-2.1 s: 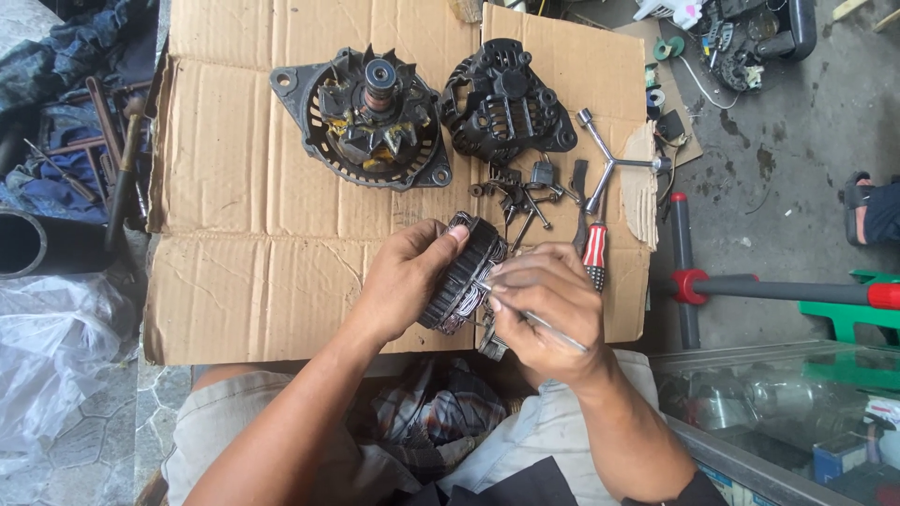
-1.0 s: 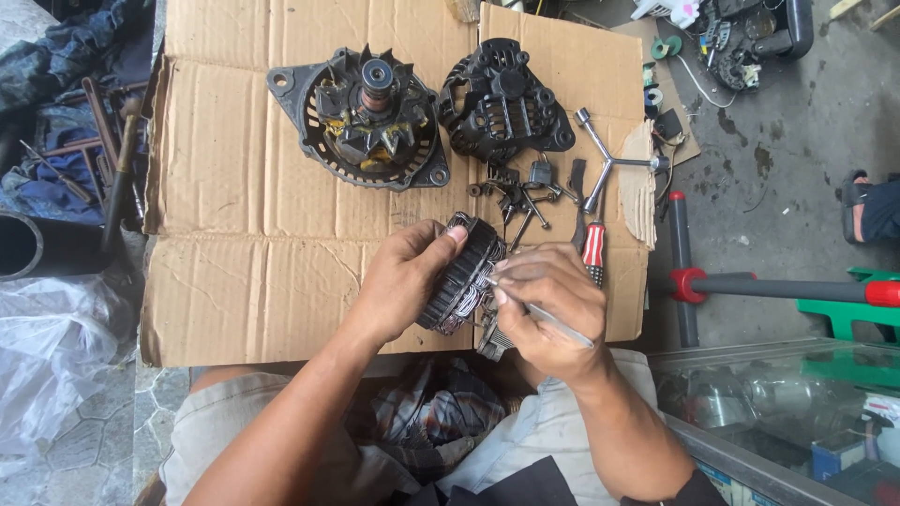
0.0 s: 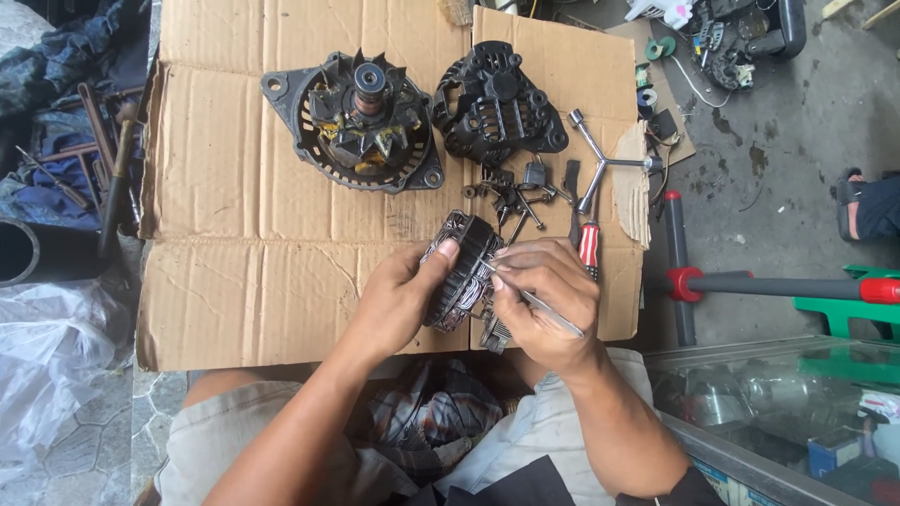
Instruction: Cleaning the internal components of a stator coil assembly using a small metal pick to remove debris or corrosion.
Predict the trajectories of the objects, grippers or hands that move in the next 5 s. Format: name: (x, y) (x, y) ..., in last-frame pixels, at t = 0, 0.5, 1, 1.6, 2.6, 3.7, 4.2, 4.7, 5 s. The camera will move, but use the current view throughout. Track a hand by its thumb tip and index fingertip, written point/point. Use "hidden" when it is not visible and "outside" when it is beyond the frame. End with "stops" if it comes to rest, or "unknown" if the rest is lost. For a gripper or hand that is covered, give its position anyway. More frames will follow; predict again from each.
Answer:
left hand: (453, 244)/(457, 277) (444, 235)/(458, 269) (446, 236)/(457, 275) (441, 235)/(452, 276) stops
right hand: (497, 273)/(498, 281) (492, 279)/(490, 288) (493, 275)/(493, 280) (489, 280)/(489, 285) (484, 288)/(485, 294) (482, 294)/(483, 298) (487, 292)/(487, 297) (487, 281)/(489, 287) (486, 288)/(486, 294)

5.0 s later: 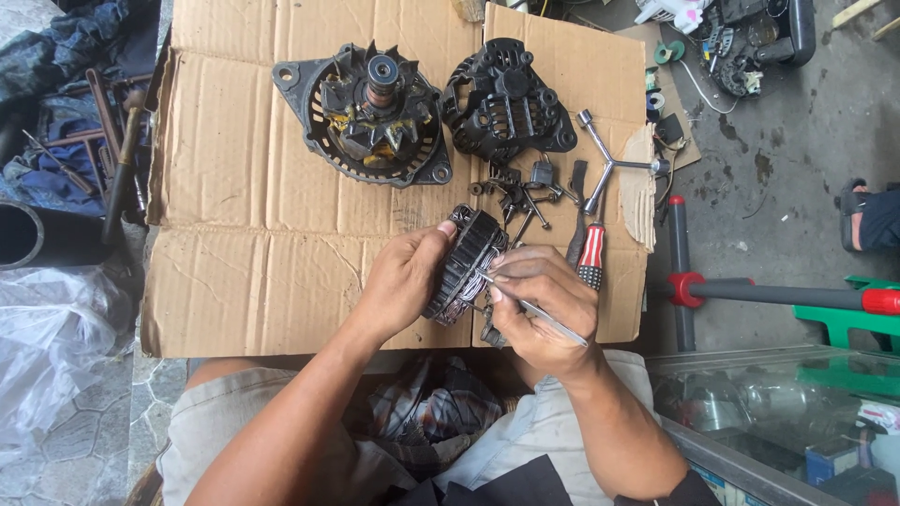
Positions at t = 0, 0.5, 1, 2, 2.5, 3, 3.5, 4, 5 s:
right hand: (493, 283)/(493, 289) (494, 285)/(494, 291) (497, 279)/(495, 285) (495, 285)/(496, 293) (505, 269)/(505, 277) (490, 285)/(494, 289) (497, 281)/(497, 286) (496, 283)/(495, 285) (483, 296)/(487, 300)

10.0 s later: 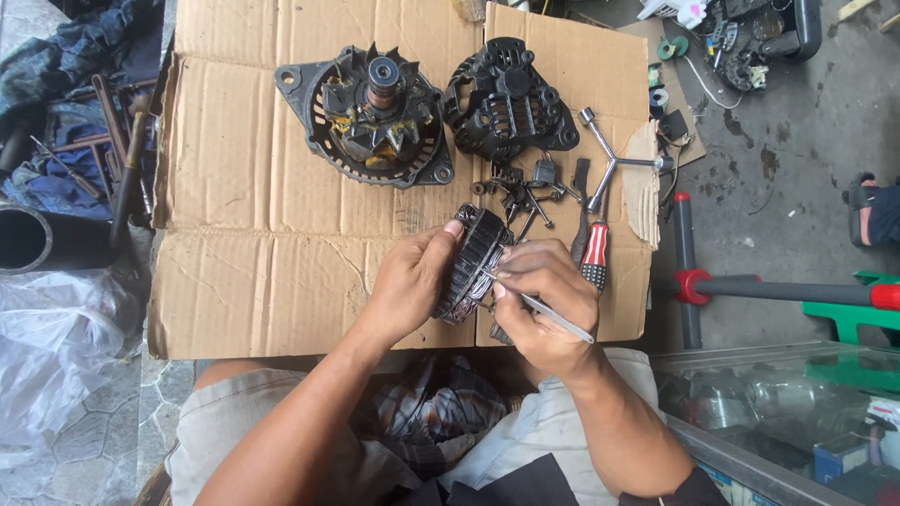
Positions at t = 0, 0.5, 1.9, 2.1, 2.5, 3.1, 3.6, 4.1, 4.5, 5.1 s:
right hand: (497, 283)/(498, 289) (491, 292)/(495, 299) (489, 294)/(491, 300) (491, 292)/(492, 297) (492, 288)/(494, 294) (506, 276)/(505, 282) (509, 269)/(513, 278) (500, 279)/(502, 287) (505, 271)/(507, 277) (491, 292)/(496, 303)

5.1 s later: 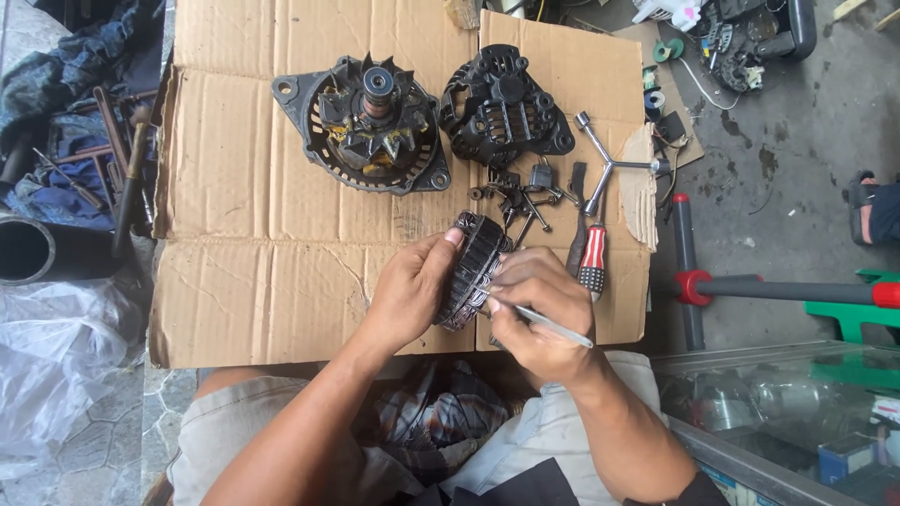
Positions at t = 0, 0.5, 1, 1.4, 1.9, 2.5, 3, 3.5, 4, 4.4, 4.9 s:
black stator coil assembly: (470, 271) (471, 269) (468, 269) (469, 268) (479, 263) (476, 256) (478, 254) stops
metal tweezers used as a pick: (536, 316) (543, 312) (536, 312) (536, 311) (590, 267) (596, 269) (570, 286) (555, 277) (548, 284) (540, 297) (545, 281)
left hand: (455, 235)/(468, 269) (453, 235)/(469, 265) (453, 234)/(470, 264) (456, 233)/(470, 268) (456, 243)/(461, 279) (447, 241)/(433, 277) (452, 234)/(453, 274) (455, 226)/(459, 264) (456, 224)/(460, 262) (457, 224)/(461, 263) (460, 222)/(467, 261)
right hand: (487, 296)/(493, 307) (494, 290)/(498, 296) (492, 291)/(495, 297) (492, 291)/(492, 296) (560, 249)/(555, 240) (563, 277)/(567, 236) (539, 280)/(535, 251) (515, 266)/(523, 263) (509, 268)/(514, 271) (500, 280)/(502, 286) (511, 267)/(514, 273)

